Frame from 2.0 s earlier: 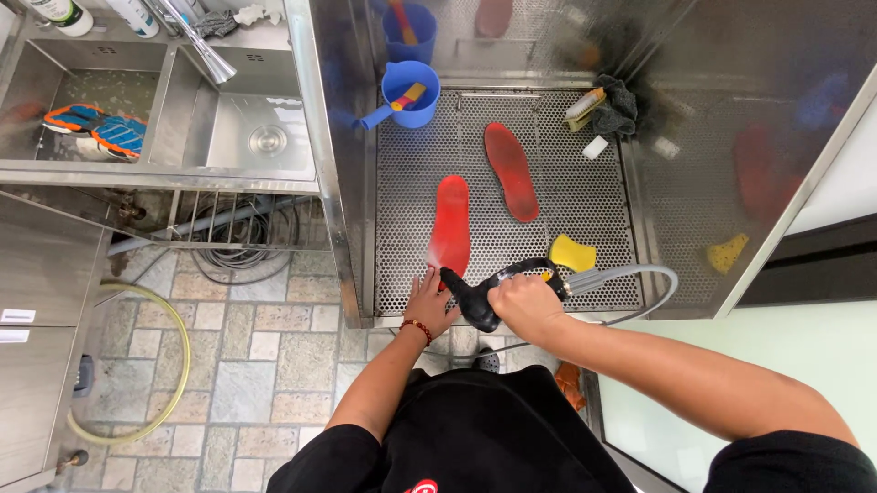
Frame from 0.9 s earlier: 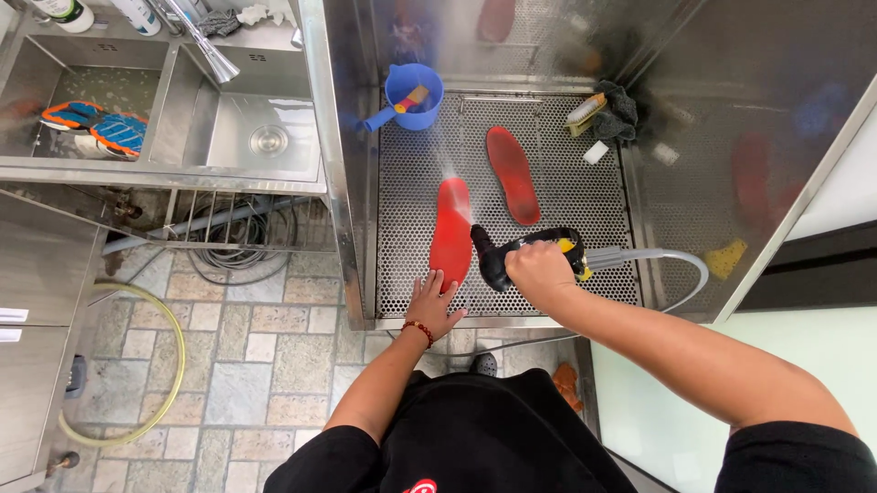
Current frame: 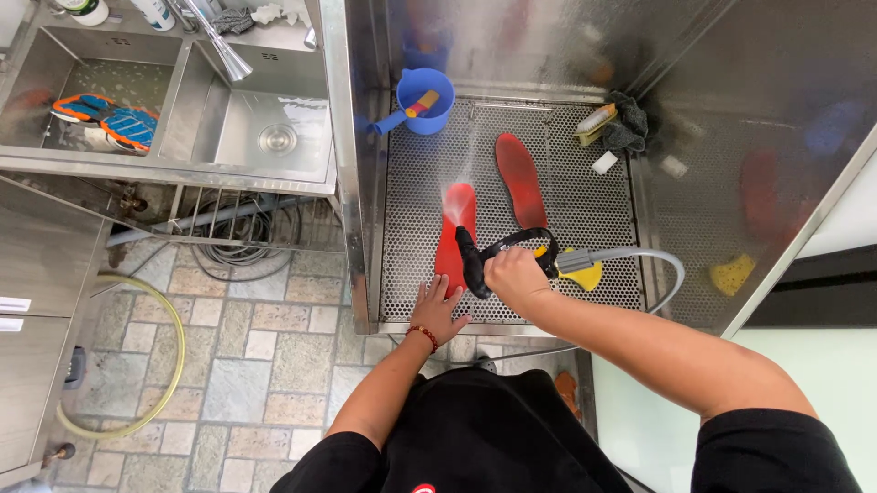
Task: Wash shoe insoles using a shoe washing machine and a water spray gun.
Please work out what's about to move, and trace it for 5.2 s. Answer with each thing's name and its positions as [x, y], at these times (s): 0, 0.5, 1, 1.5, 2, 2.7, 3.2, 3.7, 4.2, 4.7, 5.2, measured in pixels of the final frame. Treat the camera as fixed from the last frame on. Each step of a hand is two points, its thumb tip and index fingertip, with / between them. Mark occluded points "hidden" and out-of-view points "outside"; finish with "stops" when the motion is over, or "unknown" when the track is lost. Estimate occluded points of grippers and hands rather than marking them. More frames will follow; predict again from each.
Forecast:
black water spray gun with hose: [491, 260] [486, 248] [481, 256] [497, 243] [559, 302] [534, 316] [527, 302] [529, 314] [542, 328] [537, 343] [540, 345]
left hand: [470, 318]/[458, 287] [473, 318]/[459, 286] [470, 319]/[457, 288] [472, 321]/[458, 290] [447, 293]/[445, 275] [462, 289]/[467, 267] [459, 302]/[464, 275] [461, 298]/[466, 270] [468, 291]/[465, 267] stops
right hand: [502, 274]/[506, 270] [495, 259]/[500, 256] [492, 268]/[496, 265] [509, 254]/[512, 252] [569, 340]/[580, 333] [532, 349]/[537, 352] [526, 335]/[532, 336] [527, 349]/[536, 348] [540, 362]/[547, 359] [535, 377]/[542, 376] [537, 380]/[545, 379]

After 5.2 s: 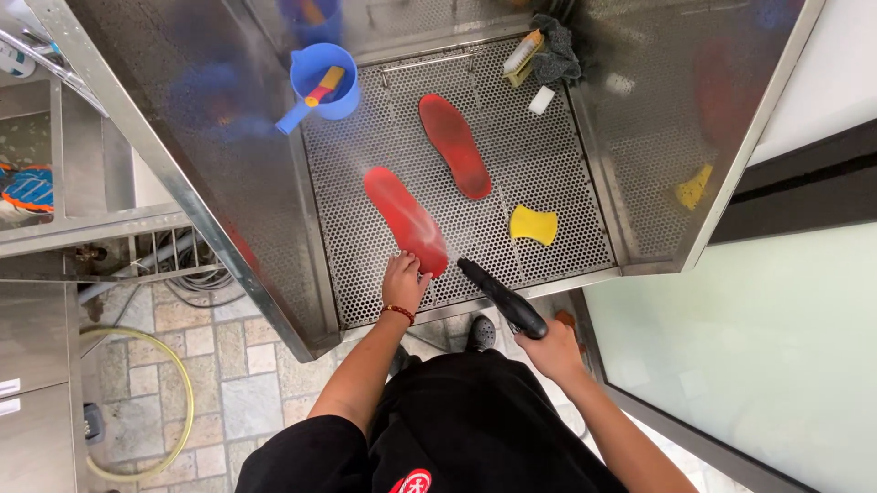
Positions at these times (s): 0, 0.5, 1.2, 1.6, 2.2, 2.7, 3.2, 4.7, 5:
red insole with dark blue underside: [407, 222] [389, 225] [387, 232] [389, 231] [363, 254] [373, 234] [390, 235] [368, 248] [370, 250]
black water spray gun with hose: [510, 303] [503, 312] [497, 303] [490, 311] [495, 345] [492, 332] [483, 316] [435, 252] [425, 237]
left hand: [429, 274]/[416, 260] [378, 226]/[375, 202] [379, 247]/[369, 227] [389, 263]/[388, 246] [319, 221]/[306, 217] [384, 283]/[384, 287] [411, 285]/[412, 293] [398, 295]/[398, 273] [399, 295]/[399, 273]
right hand: [518, 337]/[528, 332] [517, 348]/[522, 334] [509, 337]/[516, 333] [503, 345]/[510, 339] [505, 380]/[513, 370] [498, 369]/[506, 367] [493, 351]/[499, 343] [449, 280]/[457, 284] [440, 264]/[450, 256]

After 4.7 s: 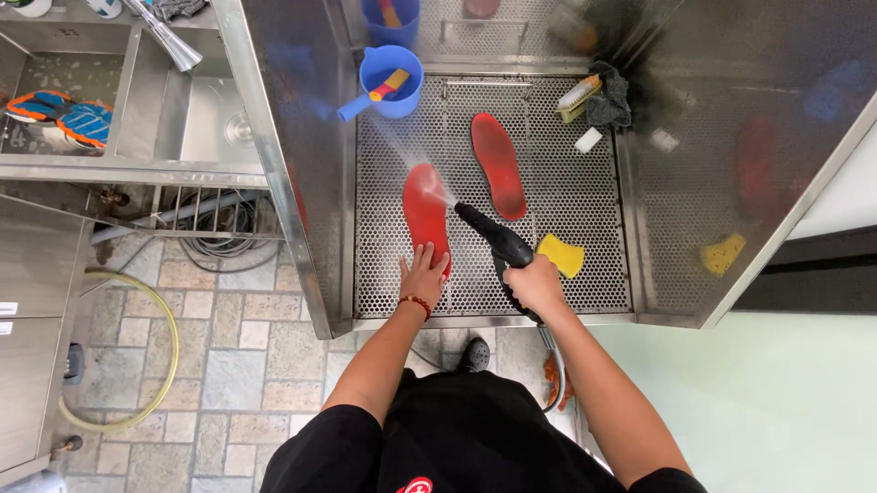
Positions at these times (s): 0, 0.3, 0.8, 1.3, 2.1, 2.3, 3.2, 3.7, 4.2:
black water spray gun with hose: [504, 244] [497, 226] [490, 220] [491, 203] [503, 218] [507, 262] [488, 228] [510, 212] [493, 189]
right hand: [510, 274]/[514, 281] [505, 256]/[514, 253] [508, 246]/[517, 245] [505, 230]/[515, 228] [518, 249]/[525, 244] [531, 287]/[529, 277] [512, 247]/[515, 243] [535, 234]/[535, 230] [517, 212]/[520, 207]

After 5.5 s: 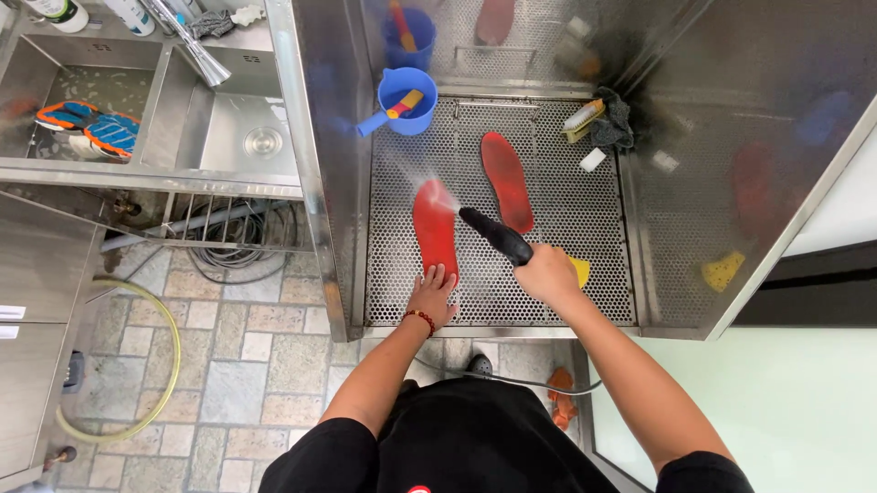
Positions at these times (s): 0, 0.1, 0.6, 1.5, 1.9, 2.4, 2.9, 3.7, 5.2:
black water spray gun with hose: [503, 240] [502, 238] [511, 286] [480, 226] [477, 234] [480, 201] [498, 210] [485, 248] [488, 244]
right hand: [525, 267]/[523, 258] [524, 268]/[522, 260] [530, 317]/[533, 316] [498, 251]/[504, 245] [496, 256]/[504, 251] [505, 223]/[504, 213] [514, 223]/[522, 215] [494, 254]/[499, 252] [496, 255]/[500, 253]

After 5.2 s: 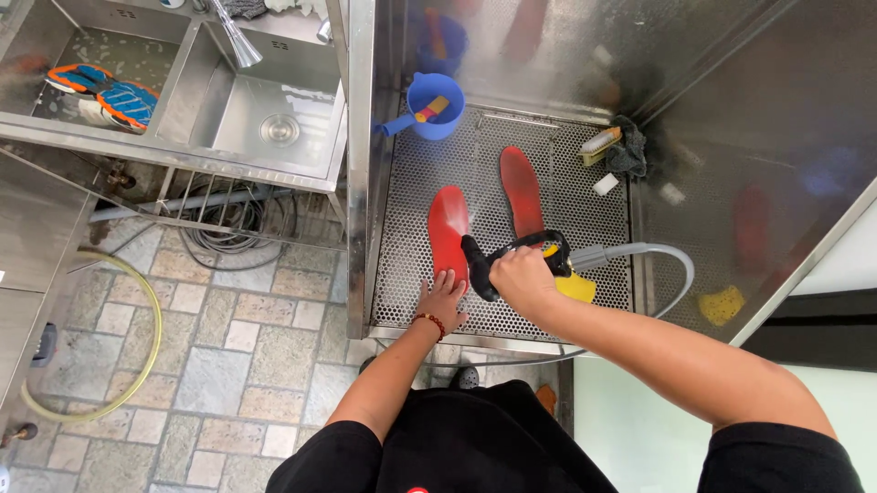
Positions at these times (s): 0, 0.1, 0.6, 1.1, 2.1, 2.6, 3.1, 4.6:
red insole with dark blue underside: [448, 240] [449, 240] [445, 223] [455, 225] [467, 218] [475, 255] [460, 240] [456, 243]
black water spray gun with hose: [502, 263] [500, 252] [501, 297] [516, 291] [585, 345] [562, 378] [568, 366] [524, 291]
left hand: [467, 317]/[462, 281] [467, 316]/[462, 282] [459, 310]/[450, 282] [467, 312]/[460, 284] [451, 221]/[449, 223] [443, 305]/[427, 293] [436, 300]/[449, 284] [434, 303]/[451, 287]
right hand: [509, 274]/[513, 273] [509, 263]/[513, 260] [515, 309]/[519, 305] [532, 301]/[535, 300] [598, 388]/[601, 372] [586, 418]/[583, 399] [591, 405]/[597, 392] [537, 301]/[542, 300]

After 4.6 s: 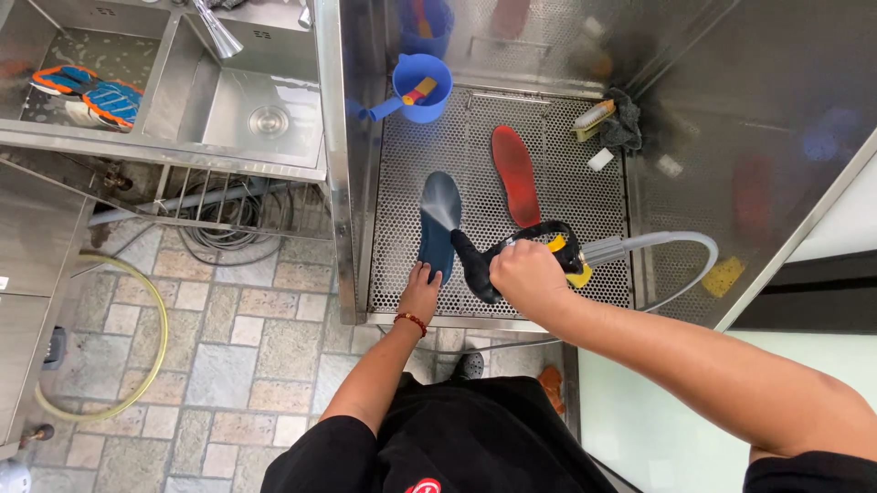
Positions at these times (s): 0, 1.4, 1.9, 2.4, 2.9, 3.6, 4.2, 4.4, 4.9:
red insole with dark blue underside: [438, 227] [444, 234] [432, 225] [415, 214] [412, 234] [428, 242] [426, 250] [426, 246] [419, 245]
black water spray gun with hose: [495, 263] [519, 264] [530, 335] [523, 330] [538, 327] [502, 302] [499, 278] [496, 304] [521, 285]
left hand: [423, 289]/[438, 272] [454, 297]/[460, 282] [414, 235]/[414, 206] [431, 286]/[436, 254] [433, 298]/[424, 272] [428, 300]/[450, 287] [425, 310]/[450, 295] [424, 308]/[450, 292] [433, 311]/[440, 292]
right hand: [509, 271]/[514, 270] [547, 280]/[545, 274] [560, 384]/[560, 356] [558, 344]/[556, 339] [574, 350]/[576, 342] [526, 308]/[529, 309] [526, 292]/[525, 290] [521, 312]/[522, 309] [550, 296]/[550, 293]

